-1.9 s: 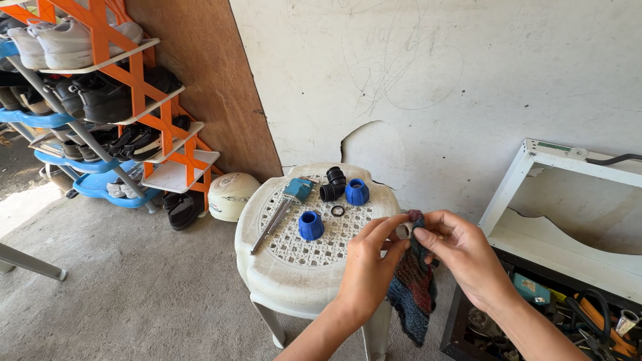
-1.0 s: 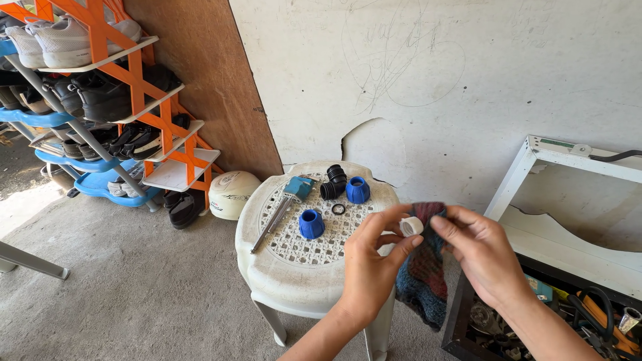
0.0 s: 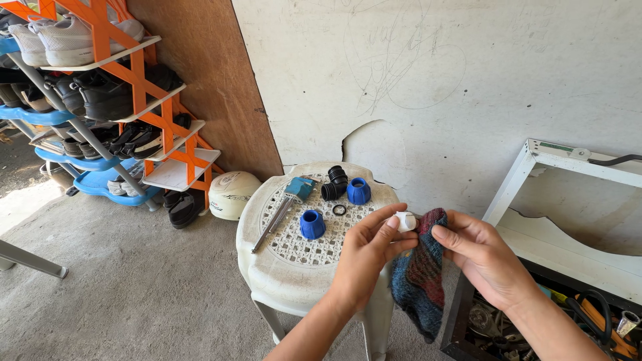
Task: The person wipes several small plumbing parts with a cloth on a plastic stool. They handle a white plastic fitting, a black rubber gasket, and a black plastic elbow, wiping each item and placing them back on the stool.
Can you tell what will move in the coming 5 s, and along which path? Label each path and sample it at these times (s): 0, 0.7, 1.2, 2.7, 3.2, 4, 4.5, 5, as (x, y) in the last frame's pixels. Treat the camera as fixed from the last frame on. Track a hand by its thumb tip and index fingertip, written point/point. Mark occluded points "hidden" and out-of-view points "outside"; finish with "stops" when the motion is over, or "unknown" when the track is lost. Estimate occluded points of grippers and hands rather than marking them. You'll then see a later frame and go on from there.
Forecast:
multicolored knitted cloth: (421, 276) (430, 285) (427, 281) (433, 294) (440, 252) (434, 239) (422, 241) (412, 276)
small white plastic fitting: (405, 221) (411, 221) (414, 224) (425, 236) hidden hidden hidden (353, 218)
thin black rubber O-ring gasket: (339, 210) (339, 210) (339, 210) (339, 210) (339, 210) (365, 217) (382, 223) (394, 221)
left hand: (395, 221)/(405, 210) (410, 236)/(411, 229) (413, 238)/(417, 229) (411, 249)/(423, 236) (343, 221)/(335, 222) (326, 216)/(333, 212) (402, 218)/(399, 213) (414, 225)/(409, 224)
right hand: (441, 229)/(427, 229) (423, 233)/(418, 225) (429, 229)/(424, 227) (436, 233)/(428, 235) (442, 224)/(434, 227) (459, 215)/(452, 209) (434, 220)/(429, 215) (420, 232)/(419, 229)

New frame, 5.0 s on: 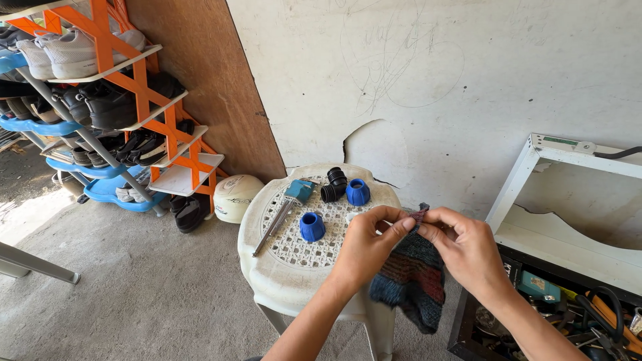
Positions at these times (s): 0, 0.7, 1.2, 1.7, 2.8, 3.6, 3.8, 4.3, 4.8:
multicolored knitted cloth: (412, 275) (439, 281) (428, 279) (439, 270) (435, 282) (429, 281) (426, 284) (422, 280) (441, 268)
thin black rubber O-ring gasket: (390, 221) (407, 218) hidden hidden hidden hidden hidden (410, 219) hidden
left hand: (410, 224)/(407, 223) (400, 220)/(398, 217) (408, 223)/(408, 224) (425, 232)/(419, 231) (415, 234)/(413, 230) (415, 226)/(411, 228) (416, 228)/(416, 231) (404, 222)/(404, 223) (356, 205)/(350, 201)
right hand: (418, 231)/(418, 228) (449, 214)/(438, 216) (427, 215)/(415, 221) (444, 214)/(441, 220) (437, 217)/(438, 234) (422, 229)/(415, 240) (436, 221)/(425, 227) (421, 228)/(413, 233) (433, 222)/(428, 227)

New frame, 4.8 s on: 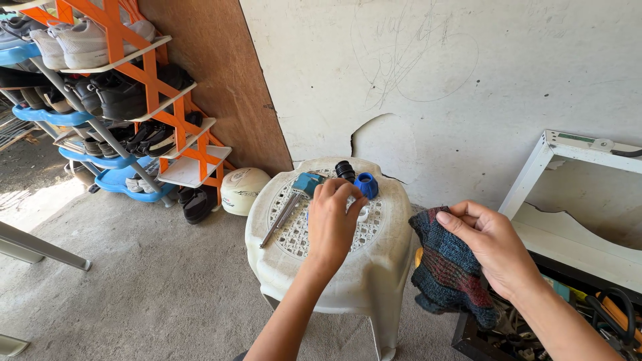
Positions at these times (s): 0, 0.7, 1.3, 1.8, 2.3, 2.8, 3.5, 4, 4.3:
multicolored knitted cloth: (449, 266) (448, 271) (442, 272) (433, 254) (472, 257) (448, 259) (452, 238) (456, 260) (457, 271)
black threaded plastic elbow: (345, 171) (345, 171) (345, 171) (344, 173) (365, 166) (450, 223) (443, 223) (435, 221) (418, 228)
left hand: (364, 200)/(358, 195) (334, 212)/(341, 206) (361, 222)/(358, 214) (334, 198)/(337, 178) (362, 181)/(354, 164) (418, 211)/(433, 216) (418, 210)/(435, 224) (406, 208)/(429, 231) (394, 208)/(426, 234)
right hand: (442, 219)/(438, 224) (438, 223)/(434, 230) (429, 225)/(426, 233) (456, 214)/(446, 211) (461, 216)/(466, 225) (495, 194)/(493, 201) (488, 199)/(478, 200) (446, 232)/(443, 203) (469, 219)/(460, 195)

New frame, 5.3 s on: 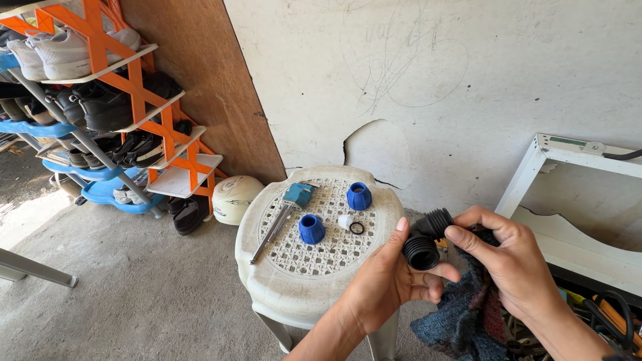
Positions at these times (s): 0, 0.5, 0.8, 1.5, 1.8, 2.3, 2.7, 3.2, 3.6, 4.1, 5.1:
multicolored knitted cloth: (467, 311) (466, 310) (496, 274) (483, 298) (468, 301) (472, 300) (450, 278) (442, 290) (458, 293) (451, 302) (460, 306)
black threaded plastic elbow: (425, 238) (418, 247) (380, 238) (350, 236) (348, 243) (345, 257) stops
thick black sleeve ring: hidden hidden (501, 193) (445, 217) (425, 231) (417, 241) (421, 237) (427, 235) (440, 248) (432, 239) hidden
left hand: (398, 221)/(440, 240) (406, 229)/(429, 243) (370, 220)/(387, 235) (358, 257)/(333, 235) (398, 243)/(378, 212) (422, 247)/(415, 233) (424, 248)/(416, 233) (426, 250)/(427, 232) (434, 261)/(440, 239) (426, 248)/(426, 225) (423, 269)/(438, 248)
right hand: (453, 235)/(450, 238) (446, 235)/(447, 240) (512, 201)/(508, 200) (462, 218)/(446, 224) (442, 231)/(431, 233) (451, 229)/(431, 226) (452, 233)/(442, 226) (443, 229)/(438, 225) (451, 244)/(437, 238) (445, 248)/(444, 240) (440, 263)/(457, 259)

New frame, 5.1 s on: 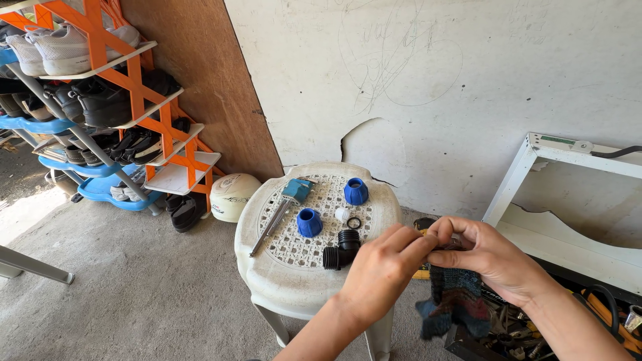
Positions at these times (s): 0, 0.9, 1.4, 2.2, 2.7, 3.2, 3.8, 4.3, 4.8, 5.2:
multicolored knitted cloth: (454, 299) (451, 286) (437, 281) (450, 278) (457, 299) (436, 289) (434, 289) (440, 275) (452, 282) (448, 297)
thick black sleeve ring: hidden (435, 242) (421, 228) (432, 234) (439, 238) (423, 236) (423, 235) (421, 235) (421, 237) (429, 241)
left hand: (418, 263)/(433, 241) (433, 257)/(428, 238) (425, 241)/(411, 230) (439, 249)/(434, 243) (442, 255)/(438, 242) (430, 248)/(424, 240) (424, 243)/(422, 241) (418, 235)/(420, 234) (416, 233)/(422, 239) (425, 240)/(420, 245)
right hand: (435, 257)/(451, 254) (446, 237)/(460, 234) (450, 223)/(436, 225) (443, 226)/(451, 220) (455, 234)/(450, 230) (433, 235)/(431, 232) (430, 239)/(425, 228) (433, 242)/(427, 233) (434, 242)/(430, 233) (432, 254)/(437, 247)

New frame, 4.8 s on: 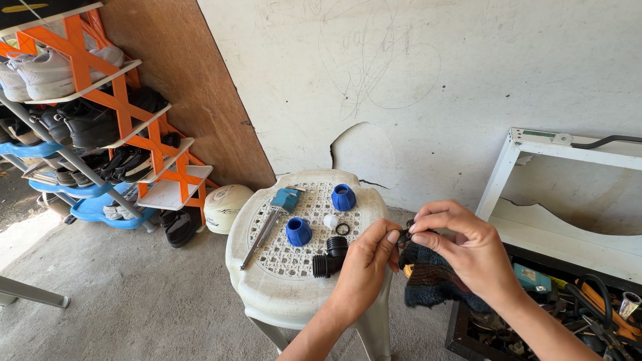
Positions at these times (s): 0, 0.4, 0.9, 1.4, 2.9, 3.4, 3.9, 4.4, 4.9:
multicolored knitted cloth: (436, 280) (433, 295) (414, 300) (426, 297) (428, 301) (435, 300) (432, 295) (424, 277) (435, 284)
thick black sleeve ring: (404, 238) (412, 241) (410, 248) (409, 244) (413, 253) (413, 242) (414, 236) (404, 235) (404, 231)
left hand: (398, 234)/(405, 239) (406, 240)/(402, 245) (406, 243)/(401, 251) (405, 242)/(400, 244) (405, 242)/(418, 255) (410, 254)/(415, 233) (407, 248)/(405, 226) (403, 247)/(399, 227) (402, 244)/(397, 224)
right hand: (417, 242)/(412, 233) (416, 254)/(420, 247) (417, 256)/(425, 249) (417, 250)/(424, 246) (423, 253)/(421, 257) (423, 246)/(415, 246) (431, 242)/(438, 229) (413, 251)/(415, 222) (425, 237)/(418, 227)

